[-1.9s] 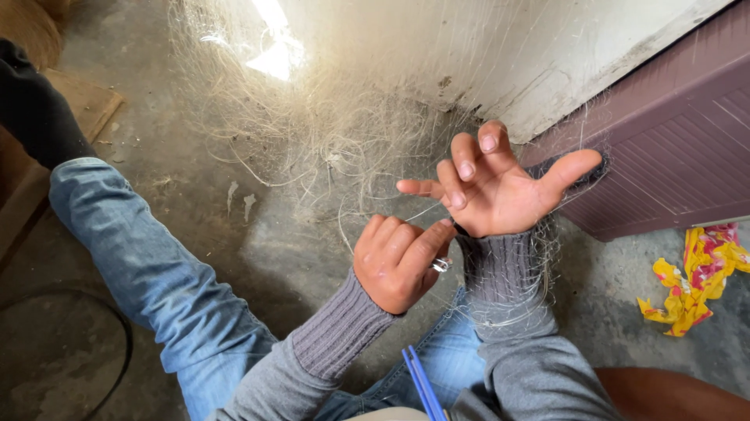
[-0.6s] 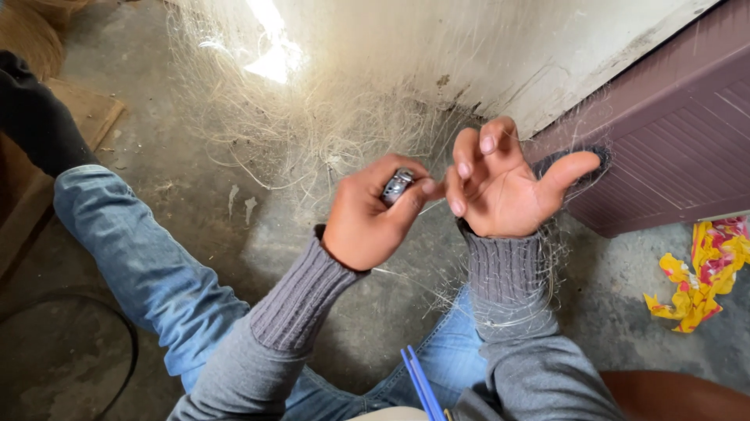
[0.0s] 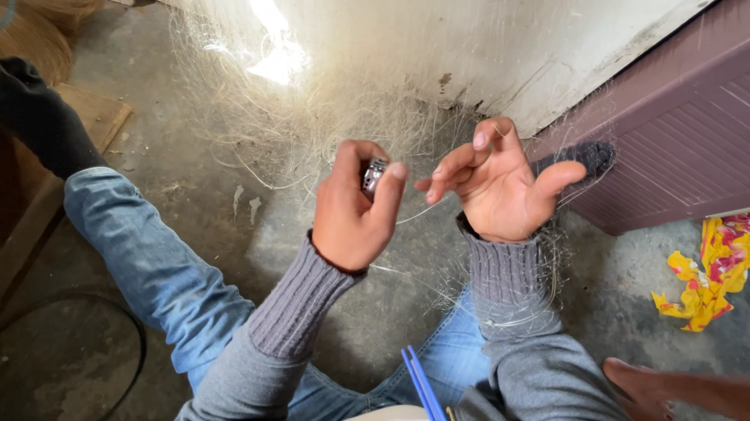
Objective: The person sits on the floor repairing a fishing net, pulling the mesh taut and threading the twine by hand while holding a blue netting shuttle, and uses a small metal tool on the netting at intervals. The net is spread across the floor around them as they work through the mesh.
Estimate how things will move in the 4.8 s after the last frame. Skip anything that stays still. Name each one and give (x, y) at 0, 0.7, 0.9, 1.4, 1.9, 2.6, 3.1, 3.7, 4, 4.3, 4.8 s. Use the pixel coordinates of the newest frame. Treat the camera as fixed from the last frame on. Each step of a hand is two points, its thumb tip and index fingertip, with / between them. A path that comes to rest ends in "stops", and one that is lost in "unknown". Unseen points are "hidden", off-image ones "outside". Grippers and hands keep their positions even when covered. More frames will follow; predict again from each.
metal nail clipper: (374, 177) (421, 172) (424, 172) (421, 170) (422, 171) (420, 171) (420, 170) (418, 176) (444, 227) (378, 173) (354, 173)
left hand: (395, 168)/(384, 167) (420, 181)/(413, 157) (425, 184)/(413, 157) (425, 184)/(412, 160) (423, 181)/(412, 158) (422, 182)/(408, 159) (421, 180)/(409, 159) (414, 180)/(410, 167) (431, 228)/(436, 210) (399, 173)/(404, 155) (381, 171)/(384, 175)
right hand: (578, 176)/(479, 150) (559, 198)/(483, 145) (560, 199)/(484, 144) (560, 197)/(484, 145) (558, 198)/(485, 145) (563, 190)/(481, 144) (559, 192)/(480, 143) (555, 192)/(475, 143) (584, 167)/(478, 139) (569, 135)/(471, 140) (574, 137)/(480, 135)

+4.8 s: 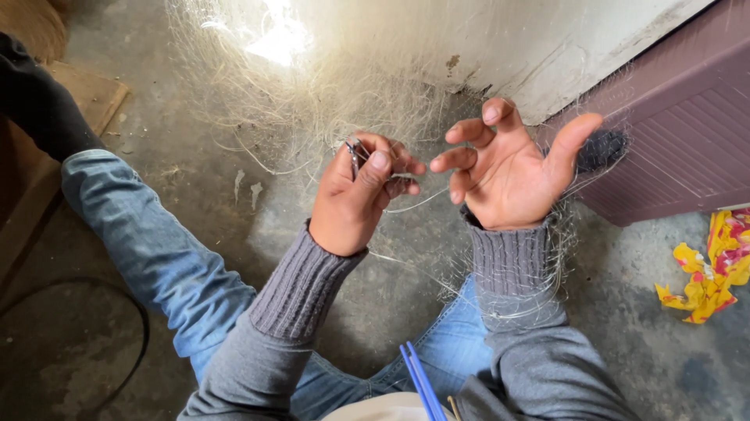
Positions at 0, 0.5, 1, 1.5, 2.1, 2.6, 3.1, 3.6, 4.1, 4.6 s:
metal nail clipper: (356, 159) (376, 166) (370, 174) (371, 179) (366, 179) (365, 178) (365, 183) (359, 186) (313, 200) (393, 227)
left hand: (386, 157)/(388, 161) (423, 166)/(417, 166) (414, 174)/(408, 167) (406, 179)/(407, 173) (401, 177)/(400, 173) (398, 183)/(398, 174) (392, 181)/(395, 172) (395, 184)/(387, 179) (346, 180)/(325, 157) (408, 206)/(407, 200)
right hand: (593, 123)/(492, 120) (475, 188)/(478, 119) (484, 167)/(503, 115) (529, 161)/(516, 116) (497, 145)/(504, 118) (486, 148)/(491, 121) (561, 159)/(471, 124) (579, 161)/(470, 128) (579, 159)/(465, 128) (567, 177)/(456, 133)

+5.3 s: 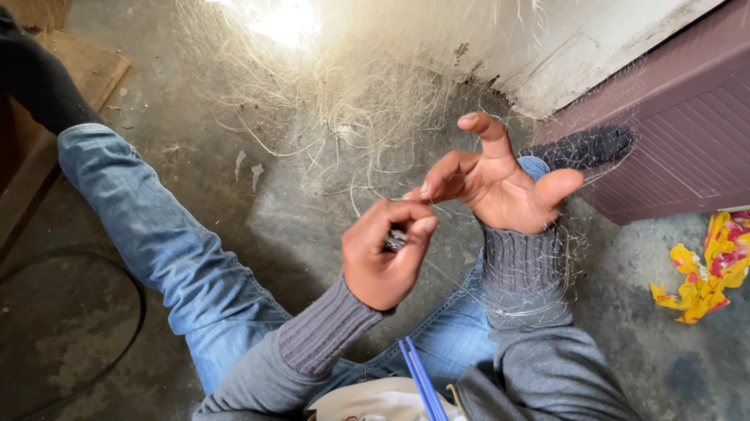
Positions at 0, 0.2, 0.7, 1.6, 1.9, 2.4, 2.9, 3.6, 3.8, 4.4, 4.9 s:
metal nail clipper: (395, 240) (419, 243) (390, 231) (426, 201) (423, 199) (420, 198) (423, 200) (429, 204) (421, 232) (393, 199) (370, 172)
blue netting shuttle: (422, 380) (422, 380) (422, 380) (422, 380) (422, 380) (422, 380) (422, 380) (422, 380) (422, 380) (434, 407) (391, 155)
left hand: (426, 217)/(429, 221) (437, 220)/(442, 219) (394, 234)/(399, 230) (428, 214)/(414, 188) (426, 212)/(414, 188) (423, 211)/(411, 187) (422, 209)/(413, 188) (420, 205)/(421, 194) (419, 236)/(425, 220) outside/(457, 414) (397, 177)/(415, 172)
right hand: (576, 183)/(466, 124) (587, 171)/(474, 124) (599, 161)/(490, 121) (581, 209)/(473, 129) (574, 215)/(471, 130) (570, 218)/(470, 133) (568, 219)/(467, 135) (565, 212)/(462, 134) (585, 195)/(478, 131) (615, 161)/(500, 120) (598, 164)/(497, 131)

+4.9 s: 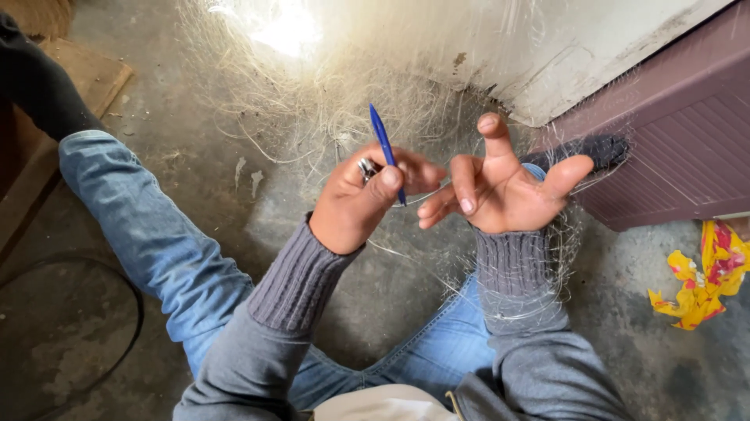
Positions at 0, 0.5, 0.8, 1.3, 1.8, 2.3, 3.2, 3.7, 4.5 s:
metal nail clipper: (368, 170) (337, 164) (341, 239) (364, 229) (383, 220) (403, 195) (411, 186) stops
blue netting shuttle: (388, 154) (351, 143) (362, 225) (430, 396) (451, 368) stops
left hand: (394, 175)/(412, 170) (363, 164)/(374, 170) (365, 214)/(379, 217) (476, 399)/(470, 373) (388, 231)/(399, 226) (413, 208)/(393, 191) (424, 201)/(401, 182) (422, 196)/(403, 179) (416, 196)/(406, 180)
right hand: (589, 162)/(491, 130) (578, 160)/(497, 123) (585, 160)/(501, 121) (587, 162)/(497, 120) (577, 161)/(489, 121) (563, 163)/(481, 123) (556, 168)/(482, 123) (548, 167)/(480, 124) (548, 166)/(479, 124)

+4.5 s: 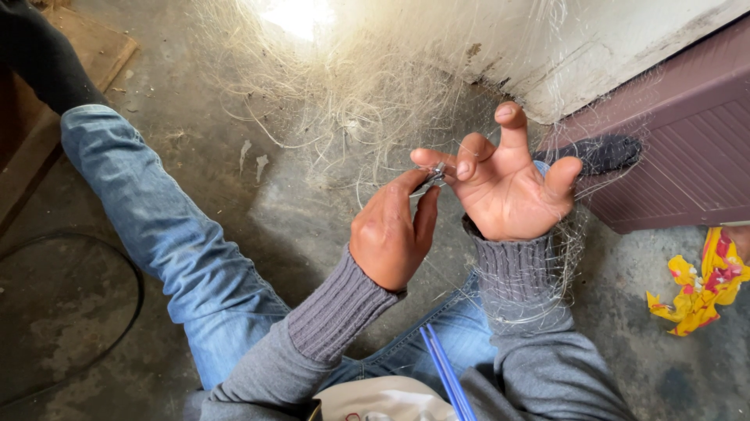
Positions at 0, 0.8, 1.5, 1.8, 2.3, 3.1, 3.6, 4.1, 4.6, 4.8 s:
metal nail clipper: (431, 179) (430, 221) (392, 128) (398, 141) (388, 172) (355, 289) stops
blue netting shuttle: (448, 373) (448, 373) (448, 373) (448, 373) (448, 373) (448, 373) (501, 247) (403, 47) (395, 58) (390, 67)
translucent fishing net: (361, 77) (367, 73) (396, 65) (391, 68) (376, 65) (405, 65) (471, 95) (395, 38) stops
left hand: (432, 190)/(423, 174) (428, 230)/(427, 210) (416, 145)/(421, 143) (420, 155)/(423, 151) (418, 180)/(415, 138) (376, 265)/(373, 253) (537, 288)/(523, 273) (444, 72)/(443, 70) (410, 64)/(413, 68) (410, 79)/(411, 83)
right hand: (573, 167)/(505, 120) (592, 158)/(516, 118) (633, 165)/(560, 119) (633, 163)/(563, 119) (620, 157)/(564, 116) (651, 171)/(592, 124) (688, 166)/(623, 126) (625, 128)/(569, 98) (633, 123)/(572, 103) (651, 132)/(583, 110)

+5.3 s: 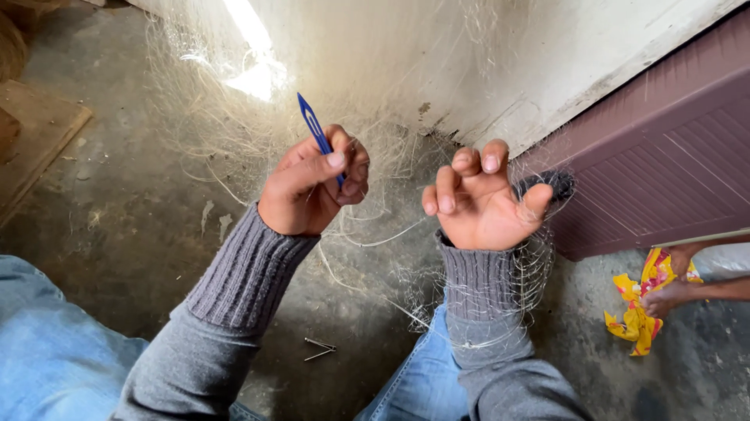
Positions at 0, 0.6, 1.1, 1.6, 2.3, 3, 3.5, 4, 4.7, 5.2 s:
blue netting shuttle: (321, 139) (309, 143) (304, 146) (300, 148) (268, 92) (388, 173) (395, 191) (370, 178) (11, 87) (448, 259)
translucent fishing net: (328, 124) (331, 128) (333, 134) (335, 136) (321, 141) (318, 144) (322, 145) (326, 145) (328, 145) (321, 144)
left hand: (341, 160)/(343, 161) (330, 164)/(332, 164) (325, 167)/(326, 168) (325, 172)/(322, 171) (273, 139)/(277, 82) (371, 207)/(395, 185) (391, 225)/(413, 212) (387, 212)/(392, 204) (79, 89)/(62, 80) (429, 274)/(439, 269)
right hand: (552, 192)/(496, 171) (520, 194)/(475, 173) (543, 195)/(468, 172) (541, 193)/(463, 172) (486, 203)/(455, 178) (441, 216)/(446, 183) (418, 226)/(436, 182) (421, 213)/(440, 182) (434, 205)/(451, 179) (434, 235)/(445, 179)

